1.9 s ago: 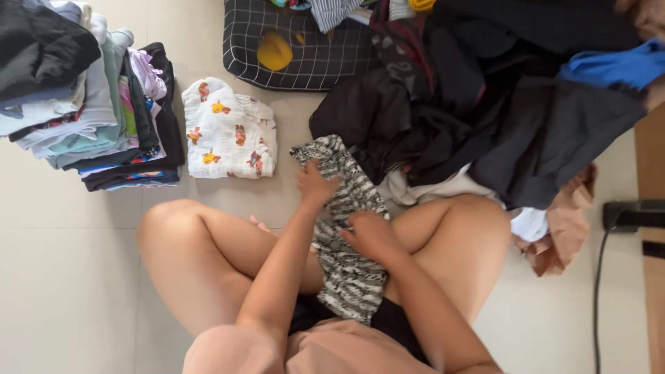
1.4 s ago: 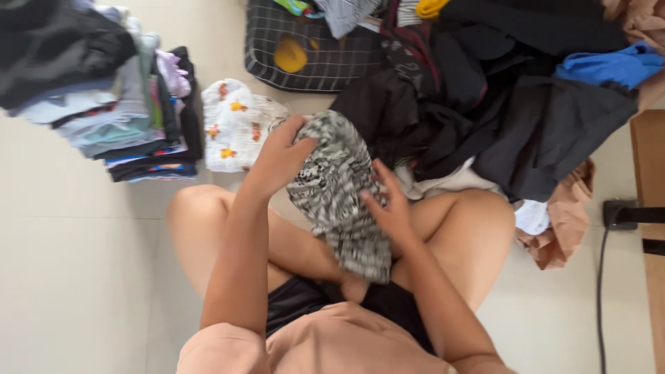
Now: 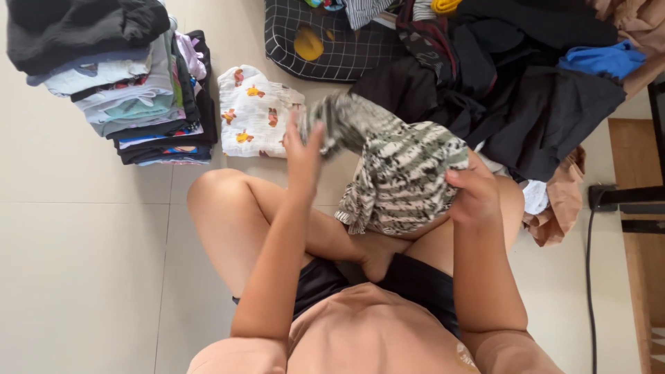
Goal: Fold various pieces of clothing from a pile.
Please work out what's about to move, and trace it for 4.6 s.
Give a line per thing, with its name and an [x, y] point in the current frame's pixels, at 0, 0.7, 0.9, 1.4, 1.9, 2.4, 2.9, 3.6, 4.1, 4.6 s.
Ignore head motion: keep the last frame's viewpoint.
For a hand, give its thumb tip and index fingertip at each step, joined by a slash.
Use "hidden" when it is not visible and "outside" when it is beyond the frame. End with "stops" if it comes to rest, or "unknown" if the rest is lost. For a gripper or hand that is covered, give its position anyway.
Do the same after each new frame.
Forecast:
green and white patterned pants: [400, 171] [408, 138] [368, 162] [367, 204] [370, 174] [355, 205] [371, 229] [376, 226] [359, 216] [269, 35]
left hand: [318, 127]/[294, 112] [421, 118]/[413, 61] [361, 132]/[366, 74] [391, 268]/[346, 252] [366, 206]/[363, 165] [316, 122]/[343, 111] [367, 194]/[382, 191] [348, 207]/[374, 218] [352, 229]/[338, 227] [231, 41]/[221, 34]
right hand: [451, 174]/[434, 145] [386, 167]/[414, 147] [401, 195]/[405, 175] [401, 219]/[379, 221] [408, 168]/[385, 133] [385, 275]/[372, 276] [409, 279]/[405, 279] [397, 193]/[408, 164] [382, 236]/[362, 206] [293, 63]/[268, 33]

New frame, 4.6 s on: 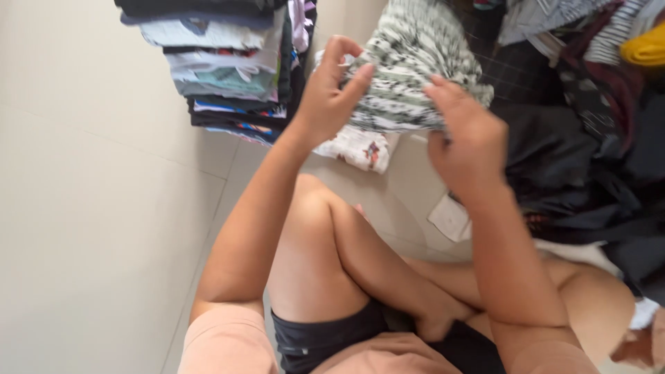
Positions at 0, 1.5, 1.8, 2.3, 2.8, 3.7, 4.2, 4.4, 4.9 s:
green and white patterned pants: [416, 71] [336, 103] stops
dark brown shorts: [639, 260] [639, 260] [639, 260] [639, 260] [515, 256] [535, 302] [524, 292] [488, 313] [551, 289]
left hand: [370, 71]/[358, 56] [580, 284]/[584, 279] outside [647, 259]/[643, 246] [461, 299]/[475, 290] [399, 281]/[411, 272] outside [562, 351]/[531, 351] outside/[542, 341]
right hand: [443, 125]/[430, 86] [595, 275]/[600, 271] [628, 294]/[644, 290] [621, 295]/[633, 293] outside outside outside outside outside

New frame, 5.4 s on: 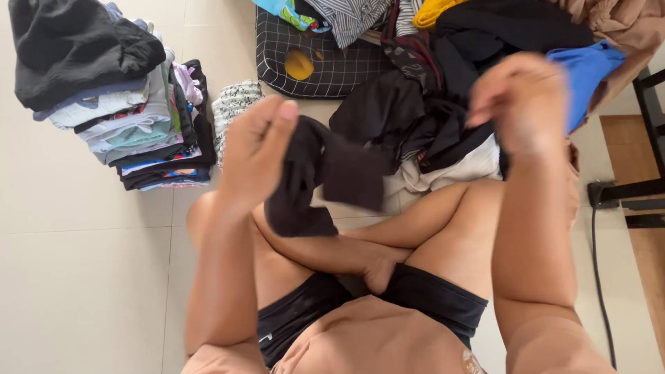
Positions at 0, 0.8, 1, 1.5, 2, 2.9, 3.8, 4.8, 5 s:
dark brown shorts: [317, 177] [370, 176] [393, 184] [434, 162] [376, 272] [370, 243] [375, 68] [339, 242] [344, 226]
left hand: [289, 106]/[274, 136] [390, 271]/[380, 249] [350, 186]/[311, 144] [339, 223]/[353, 224] [368, 280]/[400, 201] [324, 226]/[319, 219] unknown
right hand: [503, 83]/[495, 87] [381, 190]/[392, 167] [390, 228]/[387, 195] [487, 208]/[444, 148] [425, 315]/[428, 298] [426, 181]/[441, 165] [441, 57]/[424, 35] [386, 272]/[361, 255] [387, 267]/[366, 259]

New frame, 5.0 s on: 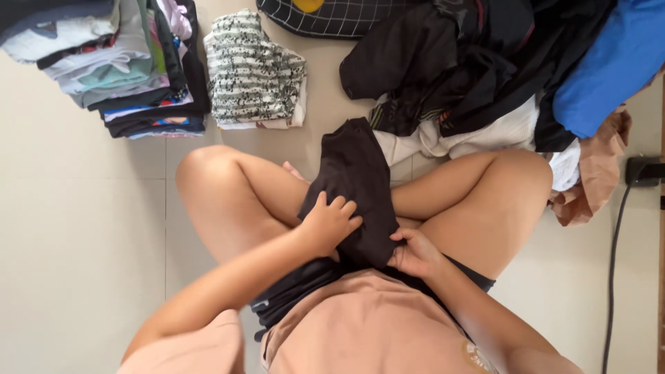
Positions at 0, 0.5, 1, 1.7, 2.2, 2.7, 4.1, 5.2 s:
dark brown shorts: [355, 189] [348, 170] [380, 91] [363, 228] [367, 205] [356, 211] [230, 65] [230, 65]
blue shorts: [613, 68] [613, 68] [613, 68] [613, 68] [613, 68] [613, 68] [613, 68] outside
left hand: [341, 251]/[358, 216] [351, 199]/[351, 189] [304, 37]/[338, 14] [315, 275]/[328, 274] [334, 206]/[329, 168] [321, 216]/[316, 213] [366, 165]/[372, 154] [545, 129]/[525, 125]
right hand: [395, 235]/[374, 223] [371, 224]/[376, 186] [465, 48]/[465, 16] [431, 294]/[416, 283] [385, 218]/[395, 189] [386, 241]/[376, 221] [367, 152]/[357, 129] [506, 160]/[509, 151]

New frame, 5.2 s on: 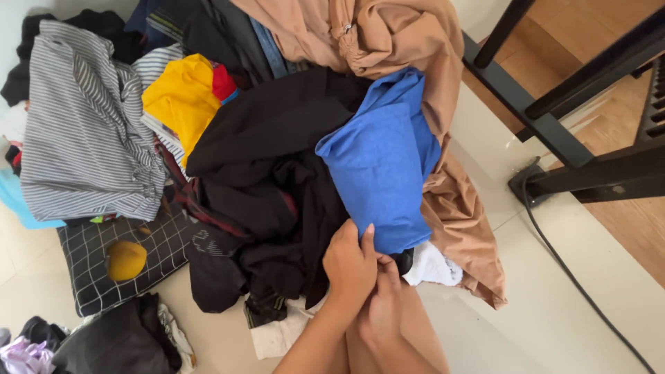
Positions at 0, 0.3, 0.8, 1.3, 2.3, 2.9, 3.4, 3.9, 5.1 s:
blue shorts: [382, 161] [342, 237] outside outside outside outside outside hidden outside
left hand: [372, 228]/[359, 230] [321, 288]/[321, 270] outside outside outside outside outside outside unknown
right hand: [376, 269]/[373, 253] [391, 262]/[377, 254] [328, 330]/[313, 297] outside outside outside outside outside outside

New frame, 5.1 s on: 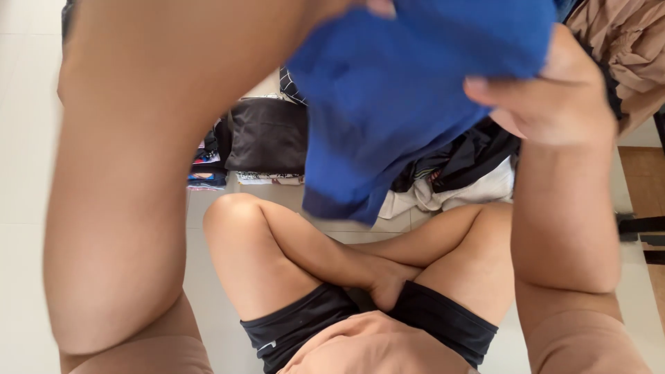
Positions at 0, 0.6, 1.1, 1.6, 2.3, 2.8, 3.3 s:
blue shorts: [400, 93] [352, 239] [353, 243] [358, 224] [349, 209] [345, 192] [358, 207]
right hand: [478, 101]/[472, 50] [412, 333]/[394, 338] [374, 278]/[383, 252] [391, 236]/[389, 219] [379, 260]/[367, 243] [361, 208]/[361, 197] [356, 230]/[350, 230]

